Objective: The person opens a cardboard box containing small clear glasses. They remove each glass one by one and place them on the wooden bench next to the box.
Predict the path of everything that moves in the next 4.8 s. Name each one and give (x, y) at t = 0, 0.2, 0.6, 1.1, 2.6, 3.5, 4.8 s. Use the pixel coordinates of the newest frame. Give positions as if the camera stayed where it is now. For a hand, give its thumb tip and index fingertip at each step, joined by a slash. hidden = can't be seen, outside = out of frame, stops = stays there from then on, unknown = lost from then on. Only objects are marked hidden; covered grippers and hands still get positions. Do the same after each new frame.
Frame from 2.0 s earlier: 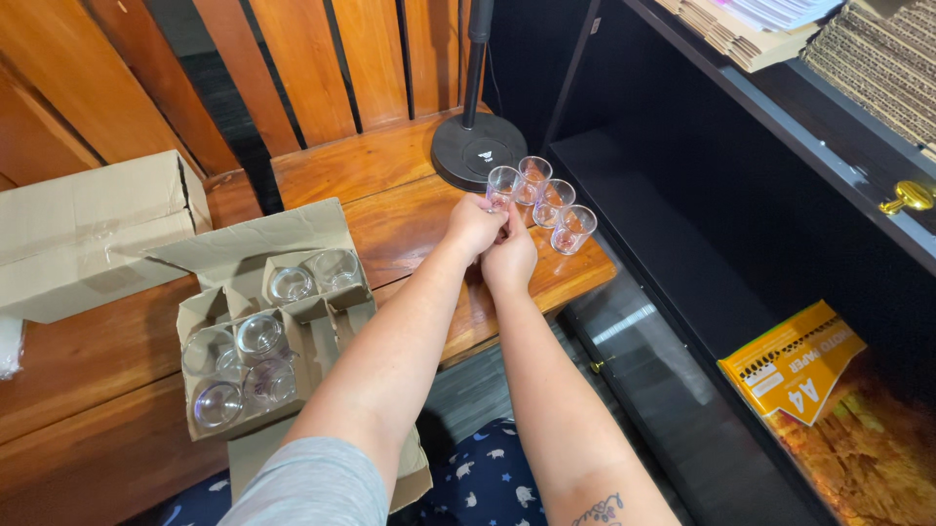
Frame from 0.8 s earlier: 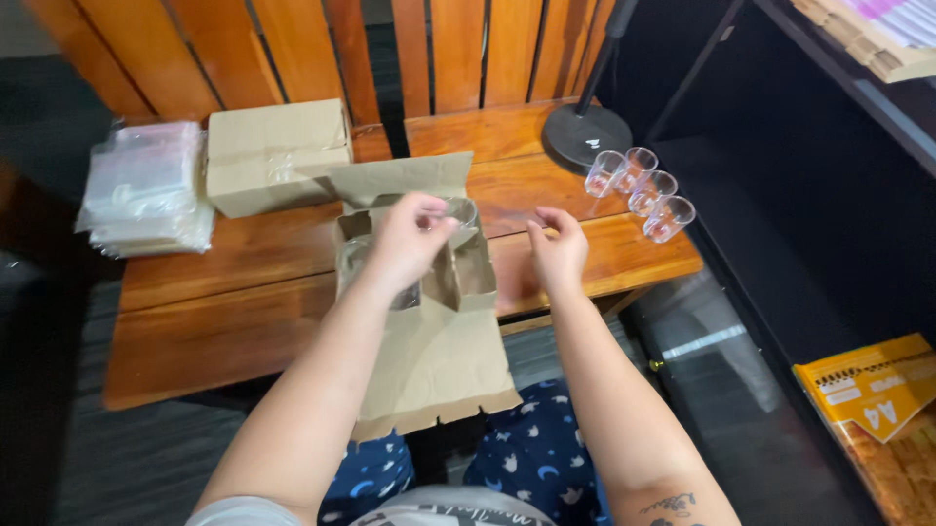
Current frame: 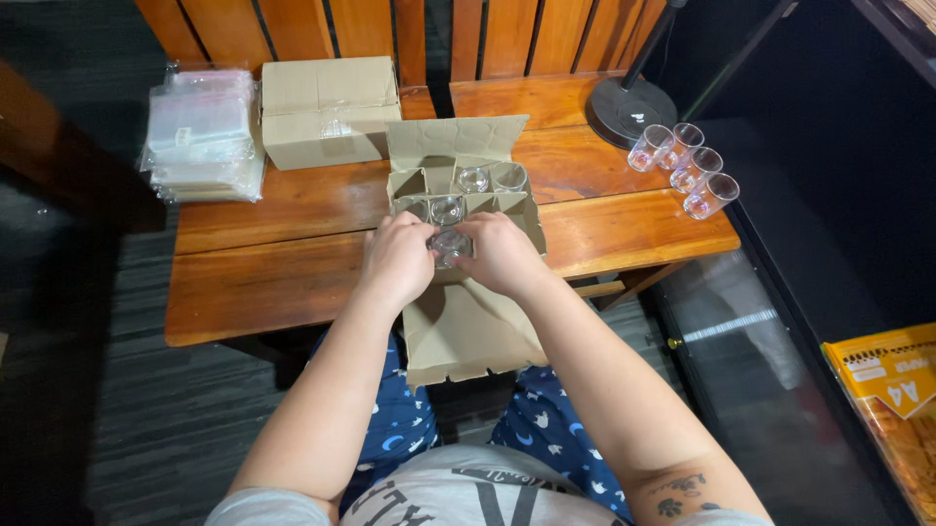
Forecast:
small clear glass: (449, 245) (452, 245) (453, 243) (453, 243) (644, 193) (663, 174) (668, 172)
left hand: (434, 256)/(438, 238) (436, 262)/(439, 239) (440, 261)/(438, 233) (442, 262)/(438, 233) (644, 209)/(642, 172) (668, 190)/(653, 163) (678, 195)/(660, 178)
right hand: (457, 262)/(456, 230) (457, 263)/(456, 231) (457, 261)/(451, 226) (453, 268)/(448, 225) (635, 211)/(675, 181) (657, 185)/(691, 175) (666, 195)/(677, 197)

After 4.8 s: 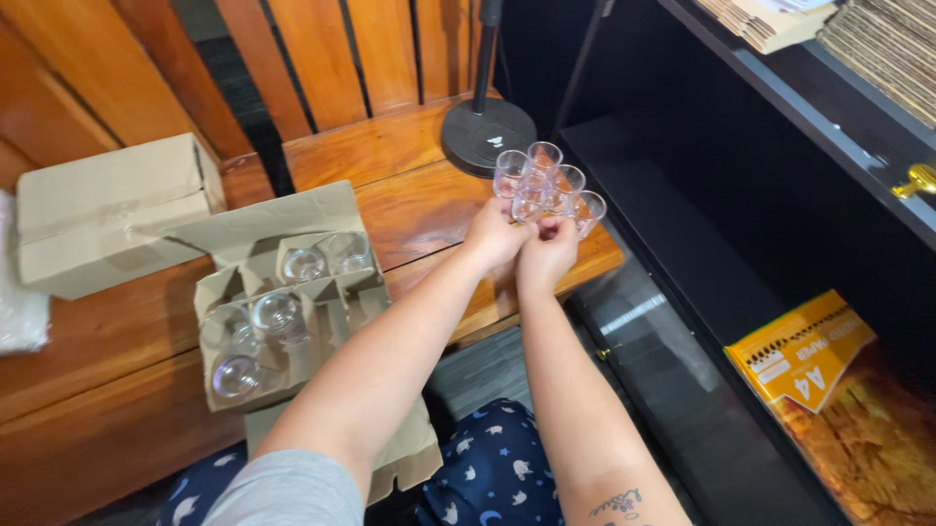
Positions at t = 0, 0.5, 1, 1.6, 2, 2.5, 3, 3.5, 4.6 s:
small clear glass: (278, 316) (278, 316) (278, 316) (259, 323) (265, 317) (264, 310) (309, 270) (408, 248) (538, 242)
left hand: (540, 226)/(522, 207) (430, 287)/(420, 260) (254, 323)/(247, 303) (258, 335)/(252, 313) (259, 333)/(255, 314) (247, 321)/(246, 310) (275, 294)/(267, 268) (389, 255)/(404, 254) (548, 263)/(529, 228)
right hand: (535, 223)/(544, 224) (513, 236)/(516, 233) (330, 276)/(305, 267) (265, 338)/(258, 312) (263, 336)/(263, 301) (255, 341)/(252, 295) (276, 293)/(309, 244) (400, 275)/(444, 244) (531, 263)/(556, 249)

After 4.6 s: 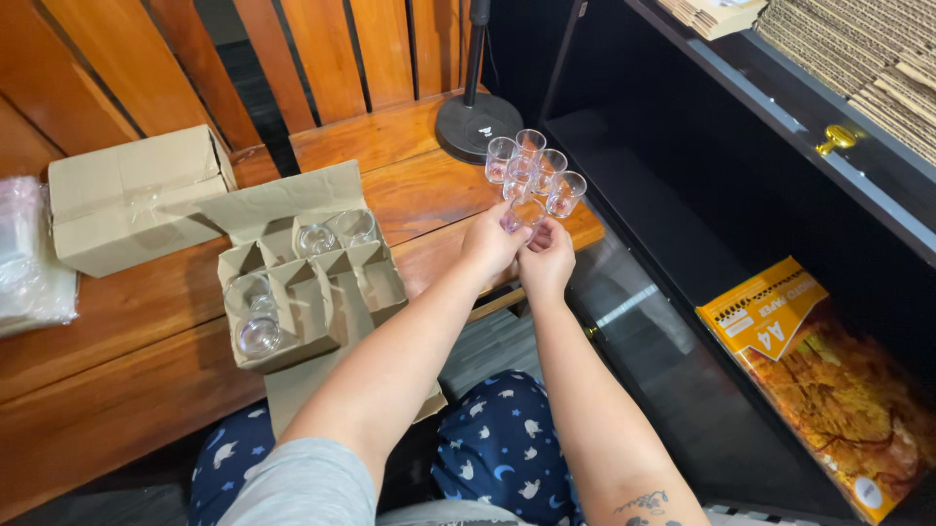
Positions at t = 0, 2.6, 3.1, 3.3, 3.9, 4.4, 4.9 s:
left hand: (533, 232)/(515, 203) (251, 338)/(228, 321) (257, 340)/(235, 320) (262, 344)/(239, 321) (257, 340)/(240, 313) (245, 348)/(239, 319) (235, 343)/(231, 317)

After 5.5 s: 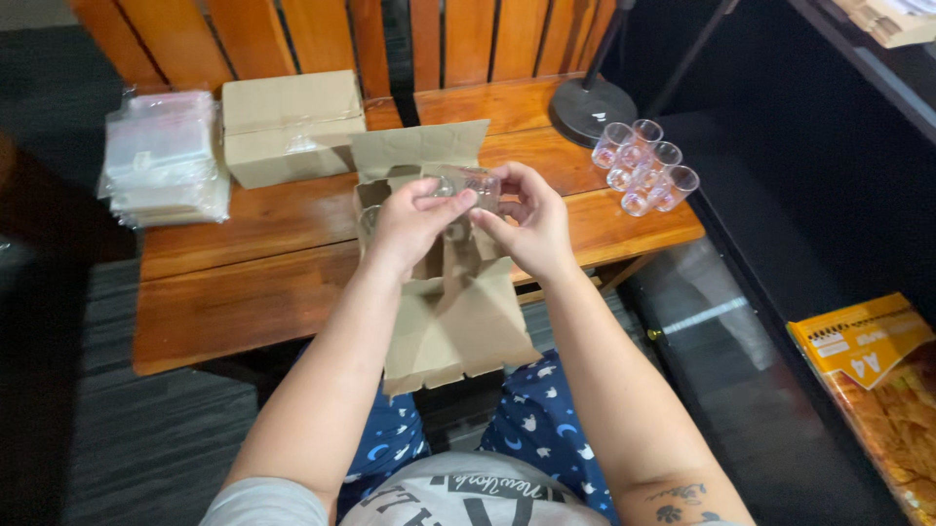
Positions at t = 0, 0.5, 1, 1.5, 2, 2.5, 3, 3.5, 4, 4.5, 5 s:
small clear glass: (468, 188) (536, 173) (570, 175) (574, 152) (580, 147) stops
small clear glass: (438, 188) (438, 188) (438, 188) (438, 188) (438, 188) (438, 188) (438, 188) (438, 188) (431, 184) (428, 183) (438, 168)
left hand: (474, 193)/(432, 184) (560, 198)/(528, 167) (588, 197)/(564, 168) (581, 175)/(564, 147) (589, 164)/(576, 143) (586, 165)/(569, 144) (556, 172)/(531, 144) (425, 192)/(423, 173) (418, 191)/(417, 172) (411, 175)/(419, 174) (418, 172)/(419, 171)
right hand: (470, 215)/(491, 175) (536, 203)/(567, 178) (573, 201)/(597, 179) (561, 184)/(594, 156) (565, 184)/(600, 154) (565, 183)/(599, 156) (576, 187)/(588, 169) (505, 177)/(505, 162) (436, 194)/(433, 178) (438, 193)/(436, 185) (428, 184)/(433, 144)

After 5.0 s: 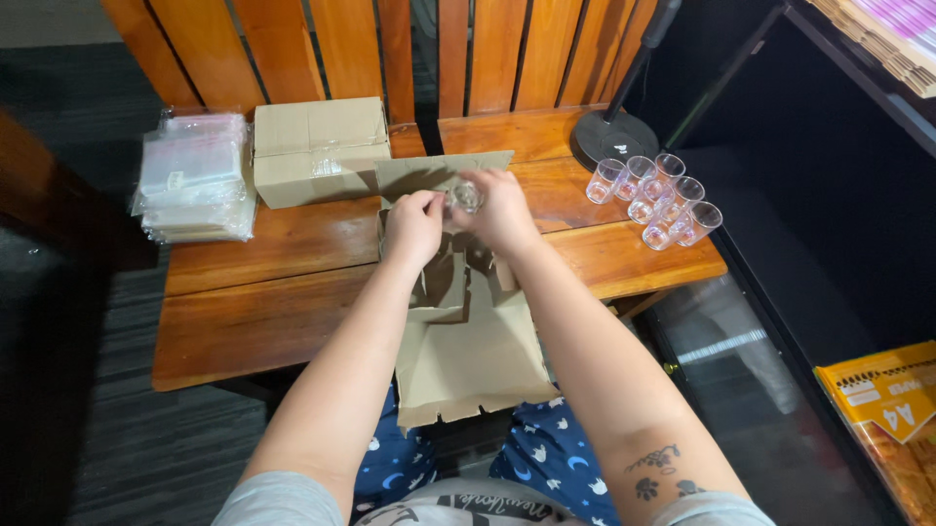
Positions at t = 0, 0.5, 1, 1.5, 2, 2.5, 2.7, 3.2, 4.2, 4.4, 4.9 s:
small clear glass: (464, 197) (539, 189) (606, 201) (619, 209) (626, 199) stops
small clear glass: (496, 212) (496, 212) (496, 212) (496, 212) (496, 212) (496, 212) (496, 212) (497, 213) (497, 213) (499, 212) (516, 185)
left hand: (443, 201)/(443, 199) (529, 170)/(514, 200) (616, 205)/(579, 193) (632, 227)/(610, 198) (628, 218)/(607, 189) (627, 223)/(603, 201) (626, 225)/(600, 203) (559, 214)/(552, 202) (493, 229)/(483, 204) (494, 228)/(483, 203) (514, 207)/(504, 172)
right hand: (453, 213)/(459, 174) (544, 196)/(559, 165) (594, 230)/(628, 204) (610, 238)/(639, 214) (605, 237)/(639, 209) (605, 240)/(643, 213) (612, 240)/(632, 225) (597, 241)/(602, 235) (514, 225)/(507, 198) (507, 229)/(506, 198) (511, 210)/(525, 168)

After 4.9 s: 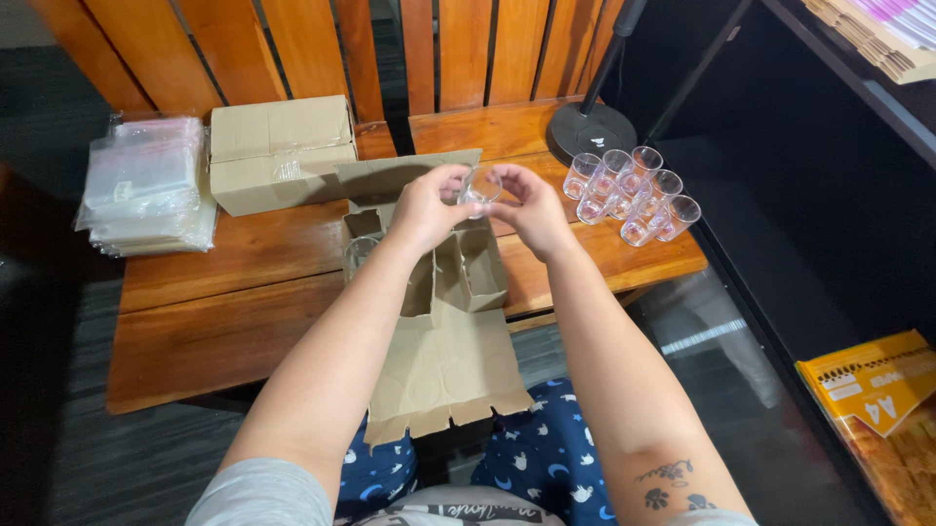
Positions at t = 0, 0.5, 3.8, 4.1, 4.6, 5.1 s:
small clear glass: (481, 187) (569, 194) (613, 226) stops
left hand: (480, 210)/(469, 174) (565, 211)/(557, 167) unknown
right hand: (479, 213)/(493, 168) (565, 211)/(591, 180) (577, 284)/(582, 282) (459, 250)/(459, 237) (384, 279)/(399, 242) (385, 276)/(397, 241)

